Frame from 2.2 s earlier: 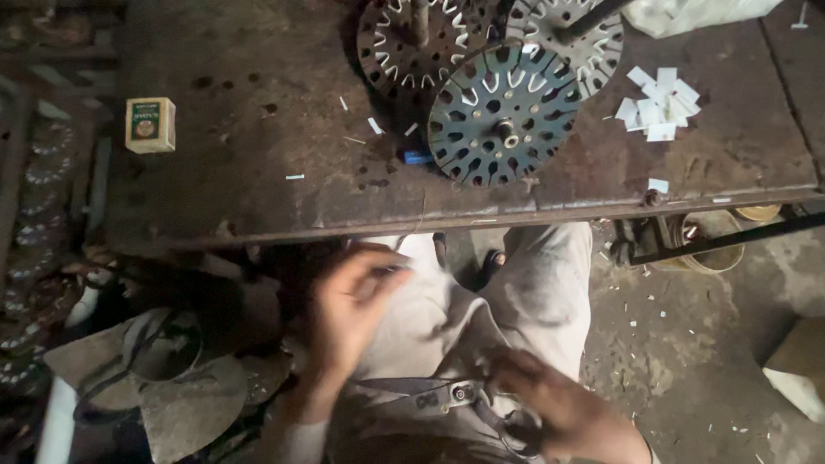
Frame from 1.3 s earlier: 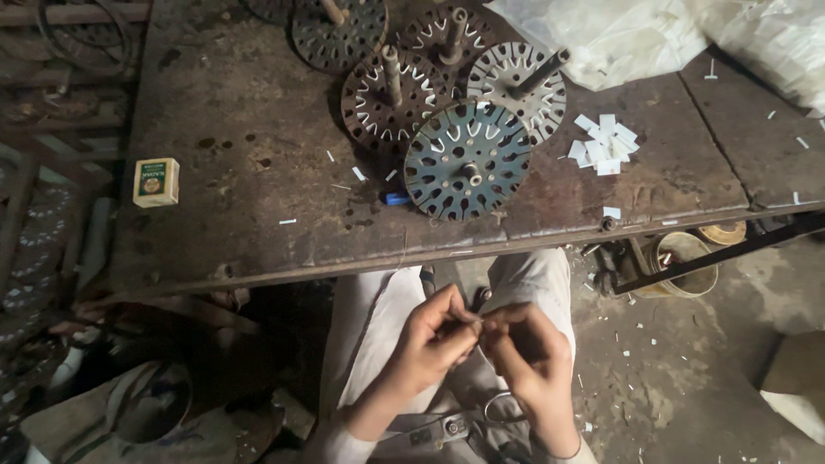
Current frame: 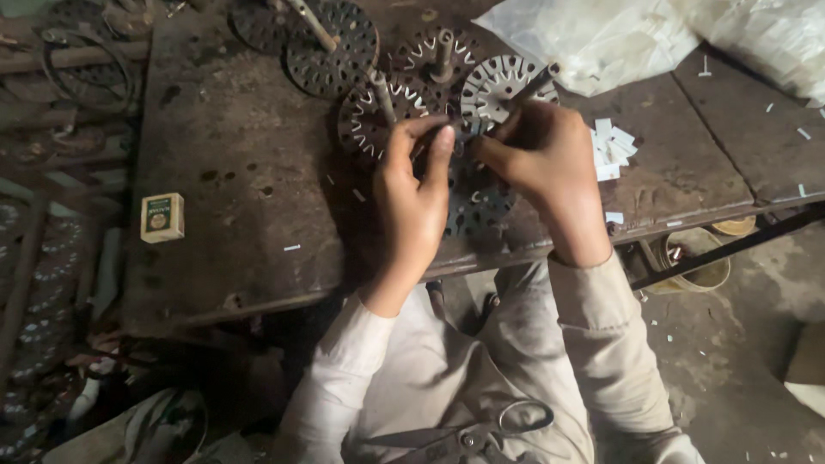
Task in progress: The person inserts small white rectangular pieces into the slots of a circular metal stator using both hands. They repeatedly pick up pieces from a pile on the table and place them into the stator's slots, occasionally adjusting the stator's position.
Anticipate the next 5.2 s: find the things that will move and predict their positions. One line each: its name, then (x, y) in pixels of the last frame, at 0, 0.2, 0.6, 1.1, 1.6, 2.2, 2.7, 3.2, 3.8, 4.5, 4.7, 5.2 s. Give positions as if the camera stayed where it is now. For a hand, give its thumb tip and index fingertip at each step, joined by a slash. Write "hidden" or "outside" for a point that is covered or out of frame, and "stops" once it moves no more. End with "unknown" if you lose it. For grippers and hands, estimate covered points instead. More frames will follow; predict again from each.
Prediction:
large metal scissors: (469, 441) (469, 441) (469, 441) (469, 441) (462, 445) (502, 399) (451, 383) (428, 350) (431, 349) (458, 459) stops
small white insulation piece: hidden hidden hidden hidden hidden (602, 208) (360, 291) (400, 299) (398, 299) (477, 363) (512, 363) (508, 371)
left hand: (449, 137)/(441, 125) (450, 154)/(433, 128) (459, 158)/(430, 133) (477, 210)/(463, 197) (608, 176)/(620, 148) (588, 201)/(599, 194) (363, 301)/(343, 284) (394, 316)/(387, 300) (394, 313)/(389, 301) (474, 374)/(473, 355) (500, 376)/(501, 357) (503, 375)/(490, 382)
right hand: (483, 144)/(498, 135) (474, 157)/(510, 136) (473, 152)/(501, 128) (513, 385)/(525, 364) outside/(503, 433) (531, 449)/(554, 415) (449, 433)/(461, 407) (413, 387)/(430, 371) (420, 372)/(444, 371) (499, 422)/(496, 401) (519, 386)/(518, 373) (521, 377)/(519, 368)

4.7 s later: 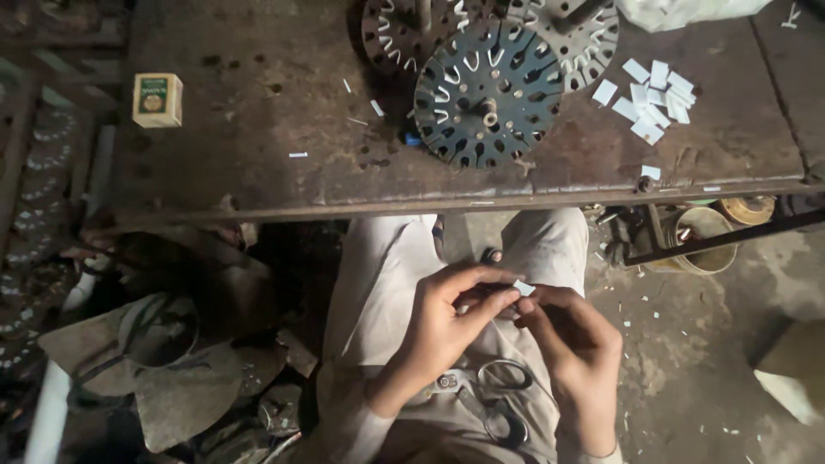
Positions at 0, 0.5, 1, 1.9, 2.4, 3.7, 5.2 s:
large metal scissors: (449, 383) (449, 383) (449, 383) (449, 383) (449, 383) (464, 362) (425, 275)
small white insulation piece: (523, 287) (519, 295) (497, 216) hidden hidden hidden hidden
small white insulation piece: hidden hidden hidden hidden hidden (598, 181) (349, 212)
left hand: (510, 296)/(513, 280) (512, 299)/(497, 303) (488, 216)/(489, 205) (472, 56)/(467, 13) (489, 46)/(476, 1) (587, 176)/(613, 170) (353, 217)/(348, 207)
right hand: (526, 311)/(528, 299) (531, 302)/(530, 293) (511, 228)/(519, 214) (497, 47)/outside (509, 48)/(546, 6) (495, 394)/(494, 354) (397, 308)/(421, 309)

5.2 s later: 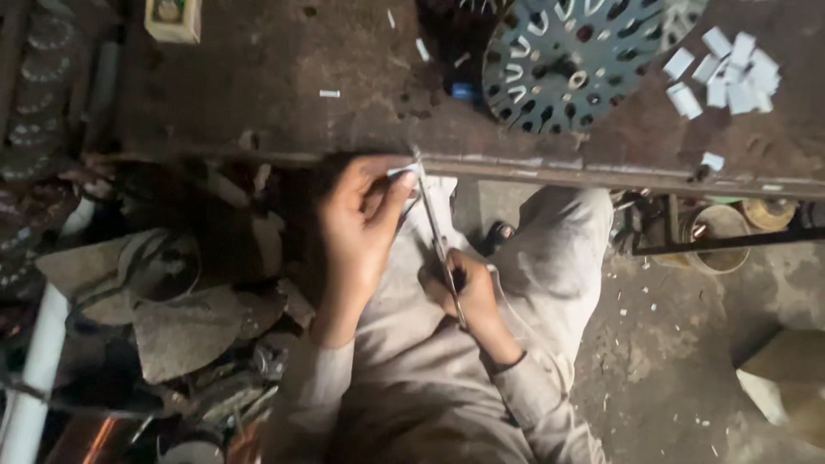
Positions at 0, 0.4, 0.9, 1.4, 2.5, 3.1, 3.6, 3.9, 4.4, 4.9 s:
large metal scissors: (440, 245) (462, 350) stops
dark blue slotted stator: (574, 58) (574, 58) (574, 58) (574, 58) (572, 58) (587, 61) (599, 51) (587, 50) (532, 82) (556, 82)
small white insulation piece: (404, 171) (423, 177) (583, 267) (583, 249) hidden hidden hidden hidden hidden hidden
left hand: (409, 178)/(403, 166) (413, 190)/(411, 169) (569, 274)/(577, 260) (577, 262)/(559, 257) (582, 10)/outside (605, 6)/outside (659, 21)/outside (628, 33)/outside (602, 53)/(622, 11) (581, 7)/outside
right hand: (423, 279)/(449, 284) (509, 396)/(496, 341) (591, 288)/(591, 275) (595, 256)/(595, 253) (649, 13)/(666, 3) (643, 4)/outside (718, 18)/outside (714, 19)/outside (497, 264)/(509, 263) (462, 259)/(466, 254)

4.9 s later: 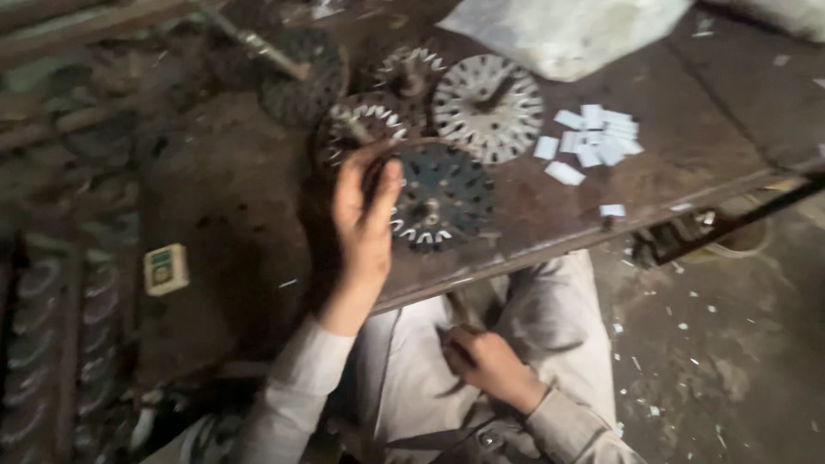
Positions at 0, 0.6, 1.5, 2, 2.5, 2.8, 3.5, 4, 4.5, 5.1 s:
large metal scissors: (487, 440) (487, 440) (474, 453) (487, 449) (623, 438) (556, 345) (526, 309) (528, 315) (528, 336) (533, 347)
dark blue slotted stator: (432, 196) (430, 197) (415, 198) stops
small white insulation piece: (563, 173) (563, 173) (559, 182) (556, 187) (552, 190) (557, 188) (553, 203) (563, 225) (578, 237) (585, 238)
left hand: (398, 164)/(391, 141) (393, 177)/(381, 153) (580, 198)/(569, 158) (566, 202)/(566, 172) (564, 199)/(571, 182) (566, 200)/(570, 181) (565, 207)/(567, 193) (580, 224)/(580, 212) (592, 224)/(592, 213) (600, 223)/(602, 213)
right hand: (445, 352)/(448, 344) (450, 347)/(449, 335) outside/(531, 449) outside/(532, 442) (590, 458)/(603, 436) (538, 375)/(538, 356) (494, 324)/(500, 327) (503, 317)/(506, 318) (508, 344)/(509, 333) (500, 353)/(511, 351)

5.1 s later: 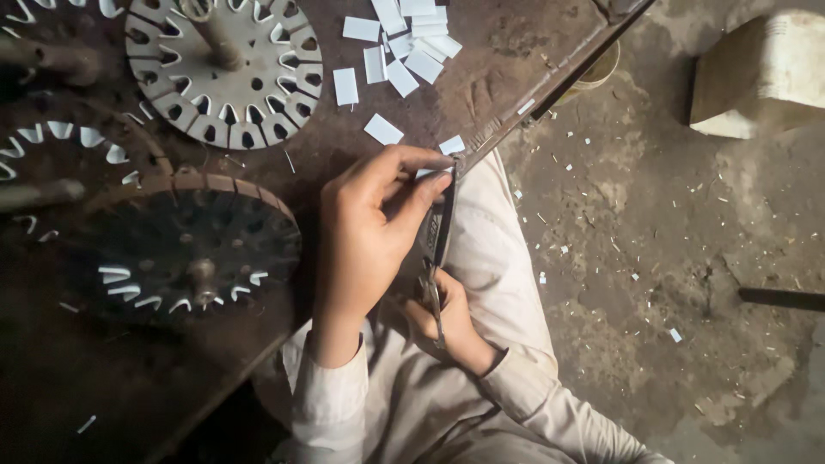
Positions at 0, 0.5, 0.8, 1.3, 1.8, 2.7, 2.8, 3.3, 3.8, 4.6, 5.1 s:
large metal scissors: (433, 273) (424, 265) (427, 265) (418, 265) (426, 268) (407, 304) (405, 323) (426, 383) stops
dark blue slotted stator: (187, 255) (187, 255) (187, 255) (187, 255) (187, 255) (187, 255) (187, 255) (187, 255) (187, 255) (187, 255) (151, 253)
small white insulation piece: (434, 171) (447, 172) (441, 161) (447, 169) hidden hidden hidden (417, 321) (403, 361) outside hidden
left hand: (439, 175)/(437, 159) (439, 176)/(437, 162) (434, 169)/(433, 154) (437, 174)/(436, 160) (438, 175)/(437, 161) (428, 289)/(429, 274) (434, 370)/(433, 362) (421, 335)/(408, 317) (402, 372)/(399, 365) outside outside
right hand: (404, 300)/(413, 293) (390, 301)/(386, 280) (407, 306)/(398, 290) (385, 302)/(386, 286) (405, 309)/(397, 289) (396, 352)/(391, 330) (423, 386)/(416, 363) (472, 397)/(463, 370) (430, 364)/(417, 359) outside (1, 360)/outside

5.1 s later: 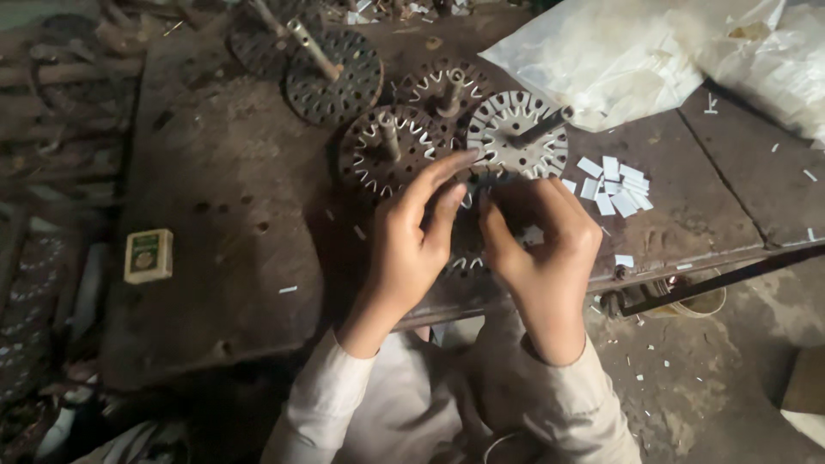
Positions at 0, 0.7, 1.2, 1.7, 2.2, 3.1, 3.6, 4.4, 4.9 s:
large metal scissors: (505, 451) (505, 451) (505, 451) (505, 451) (505, 451) (505, 451) (505, 451) (478, 446) (459, 442)
small white insulation piece: (587, 237) (587, 237) (587, 237) (587, 237) (587, 237) (587, 237) (587, 237) (584, 246) (309, 286)
left hand: (459, 189)/(465, 158) (459, 187)/(460, 156) (524, 210)/(500, 173) (516, 216)/(491, 176) (479, 219)/(473, 167) (472, 227)/(467, 172) (448, 211)/(439, 185) (626, 268)/(634, 246) (334, 335)/(332, 316)
right hand: (494, 209)/(505, 195) (474, 200)/(516, 170) (531, 215)/(545, 186) (523, 229)/(539, 202) (507, 209)/(521, 178) (497, 213)/(519, 177) outside outside/(464, 463) outside/(457, 412)

